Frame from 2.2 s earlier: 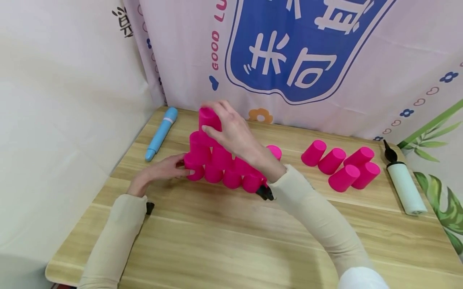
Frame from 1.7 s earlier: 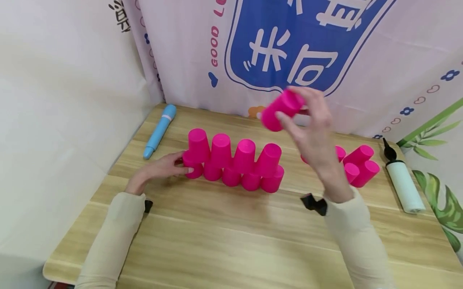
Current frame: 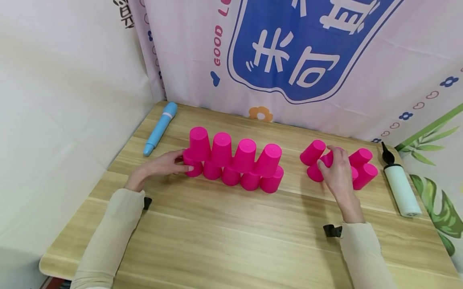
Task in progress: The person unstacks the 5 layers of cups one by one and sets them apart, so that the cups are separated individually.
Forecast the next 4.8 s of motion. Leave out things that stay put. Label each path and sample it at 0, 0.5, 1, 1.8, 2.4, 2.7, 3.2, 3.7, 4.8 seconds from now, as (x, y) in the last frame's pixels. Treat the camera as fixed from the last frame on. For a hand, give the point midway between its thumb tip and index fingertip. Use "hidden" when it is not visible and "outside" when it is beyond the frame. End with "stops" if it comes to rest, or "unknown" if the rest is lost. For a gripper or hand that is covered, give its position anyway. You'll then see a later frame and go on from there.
pink plastic cup: (268, 161) (268, 161) (268, 159) (308, 145) (308, 155) (314, 165) (325, 180) (327, 183) (331, 181)
right hand: (317, 154) (296, 141) (264, 151) (305, 137) (306, 146) (313, 155) (322, 170) (326, 173) (250, 146)

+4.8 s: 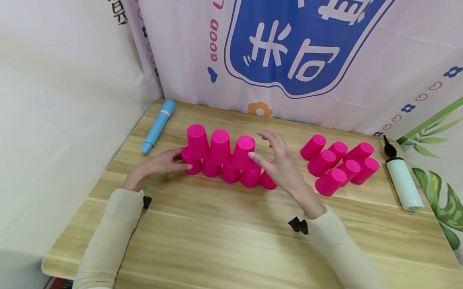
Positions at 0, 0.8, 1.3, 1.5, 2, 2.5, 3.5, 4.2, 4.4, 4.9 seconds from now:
pink plastic cup: (243, 152) (244, 152) (290, 150) (323, 154) (382, 168) (369, 183) (361, 188) stops
right hand: (248, 144) (239, 146) (289, 144) (321, 145) (387, 159) (372, 174) (368, 176) (346, 141) (315, 133) (228, 134)

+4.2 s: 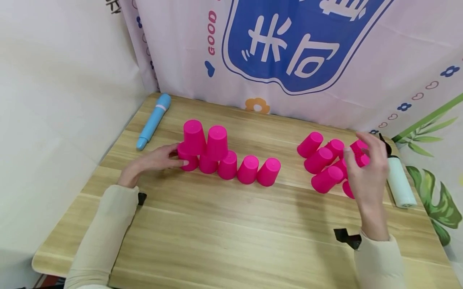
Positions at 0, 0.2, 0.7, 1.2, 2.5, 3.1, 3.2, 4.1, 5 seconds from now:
pink plastic cup: (217, 142) (217, 142) (217, 142) (217, 142) (304, 151) (367, 167) (371, 169) (362, 180) (353, 182)
right hand: (344, 140) (314, 130) (226, 131) (207, 136) (302, 146) (368, 158) (373, 161) (362, 169) (353, 171)

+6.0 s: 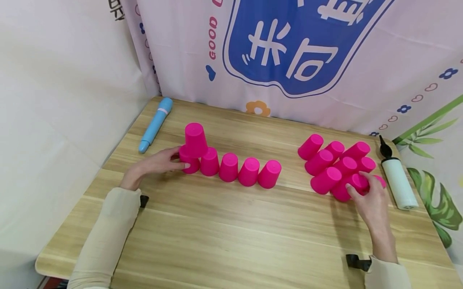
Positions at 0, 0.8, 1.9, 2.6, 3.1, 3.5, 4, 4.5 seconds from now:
pink plastic cup: (196, 139) (196, 139) (196, 139) (196, 139) (194, 138) (193, 139) (254, 138) (319, 153)
right hand: (347, 178) (348, 177) (282, 139) (205, 136) (182, 133) (182, 133) (247, 131) (313, 142)

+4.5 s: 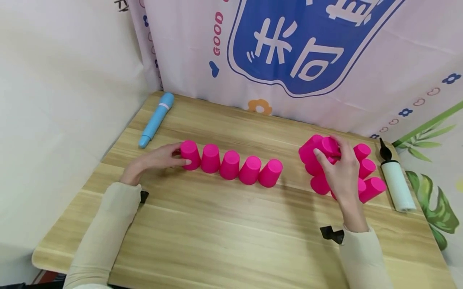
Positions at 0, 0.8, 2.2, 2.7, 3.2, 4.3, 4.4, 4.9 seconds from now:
pink plastic cup: (322, 153) (347, 193) (336, 200) (342, 200) stops
pink plastic cup: (271, 173) (271, 173) (271, 173) (271, 173) (272, 173) (312, 167) (331, 166) (406, 188)
right hand: (317, 143) (349, 183) (340, 185) (276, 170) (254, 168) (307, 161) (327, 161) (406, 175)

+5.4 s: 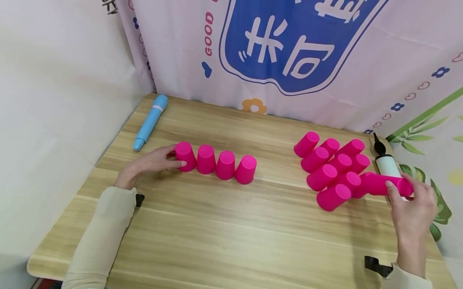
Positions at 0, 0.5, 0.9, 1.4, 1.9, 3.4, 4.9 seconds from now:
pink plastic cup: (387, 185) (394, 191) (389, 192) (368, 196) (362, 199) (365, 201) hidden
pink plastic cup: (245, 169) (245, 169) (245, 169) (245, 169) (245, 169) (245, 171) (360, 207)
right hand: (391, 177) (400, 180) (392, 181) (368, 185) (360, 189) (236, 163) (357, 198)

